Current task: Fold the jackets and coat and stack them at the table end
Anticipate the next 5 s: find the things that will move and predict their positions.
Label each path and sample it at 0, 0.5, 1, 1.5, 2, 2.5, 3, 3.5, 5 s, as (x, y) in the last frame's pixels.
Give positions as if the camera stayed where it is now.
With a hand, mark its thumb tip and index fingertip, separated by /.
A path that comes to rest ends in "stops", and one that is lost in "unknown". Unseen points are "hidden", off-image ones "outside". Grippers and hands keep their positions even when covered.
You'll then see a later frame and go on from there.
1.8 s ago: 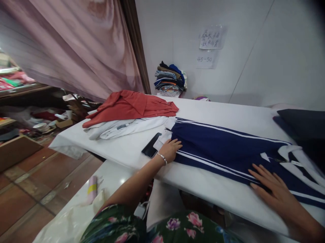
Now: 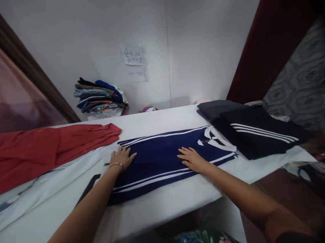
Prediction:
navy top with white collar and stripes: (162, 159) (162, 160) (162, 160) (160, 159) (167, 158) (174, 158) (175, 156) (172, 159) (172, 157)
left hand: (135, 153)/(131, 149) (134, 154)/(130, 148) (133, 154)/(129, 148) (135, 153)/(130, 148) (136, 153)/(132, 149) (144, 148)/(139, 143) (141, 146)/(135, 143) (147, 173)/(141, 163) (108, 172)/(106, 171)
right hand: (183, 162)/(177, 157) (198, 129)/(198, 126) (199, 128)/(198, 127) (182, 138)/(183, 133) (174, 149)/(175, 142) (175, 153)/(174, 146) (176, 154)/(175, 147) (175, 158)/(171, 149) (174, 177)/(168, 170)

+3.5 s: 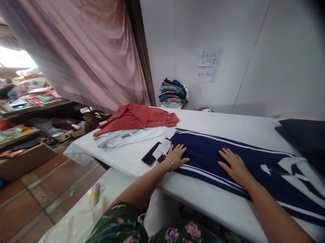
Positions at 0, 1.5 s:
left hand: (190, 158)/(187, 148) (165, 141)/(164, 141)
right hand: (220, 162)/(219, 152) (213, 177)/(209, 167)

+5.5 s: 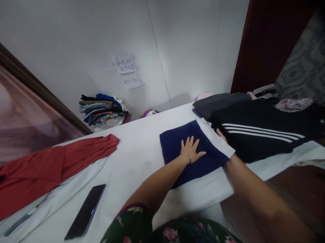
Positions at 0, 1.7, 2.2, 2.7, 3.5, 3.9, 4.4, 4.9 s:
navy top with white collar and stripes: (192, 150) (190, 154) (159, 163) (159, 163) stops
left hand: (206, 151)/(197, 138) (171, 148)/(168, 148) (140, 157)/(138, 154) (153, 168)/(149, 157) (153, 169)/(150, 158) (153, 169)/(150, 158) stops

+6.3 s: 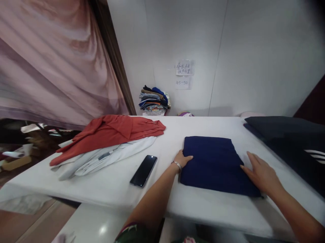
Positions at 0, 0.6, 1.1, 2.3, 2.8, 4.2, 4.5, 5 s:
navy top with white collar and stripes: (213, 163) (212, 161) (212, 161) (209, 163) (202, 149) (202, 151) (203, 152) (203, 157)
right hand: (240, 163)/(244, 152) (214, 161)/(215, 152) (217, 143)/(221, 139) (251, 170)/(251, 162) (238, 152)/(242, 143) (230, 163)/(231, 159) (231, 166)/(232, 161) (249, 167)/(252, 155)

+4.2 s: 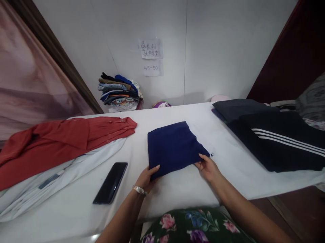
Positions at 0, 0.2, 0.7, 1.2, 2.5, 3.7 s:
navy top with white collar and stripes: (174, 147) (175, 148) (175, 153) stops
left hand: (161, 165)/(159, 162) (162, 169)/(159, 163) (153, 164)/(149, 159) (164, 142)/(155, 138) (156, 132)/(154, 132) (172, 145)/(166, 138)
right hand: (198, 154)/(199, 150) (199, 157)/(200, 152) (212, 157)/(215, 145) (186, 154)/(187, 145) unknown

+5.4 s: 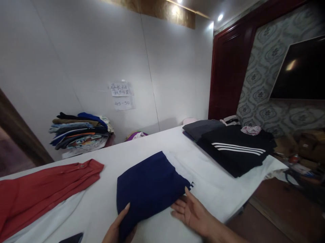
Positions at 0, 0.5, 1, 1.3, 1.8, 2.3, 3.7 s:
navy top with white collar and stripes: (150, 186) (148, 189) (155, 197) (155, 200) (155, 200) (155, 200) (163, 195)
right hand: (186, 187)/(178, 193) (181, 174)/(174, 179) (182, 182)/(182, 179) (197, 177)/(201, 169) (176, 192)/(174, 179) (195, 195)/(181, 188) (163, 176)/(163, 168)

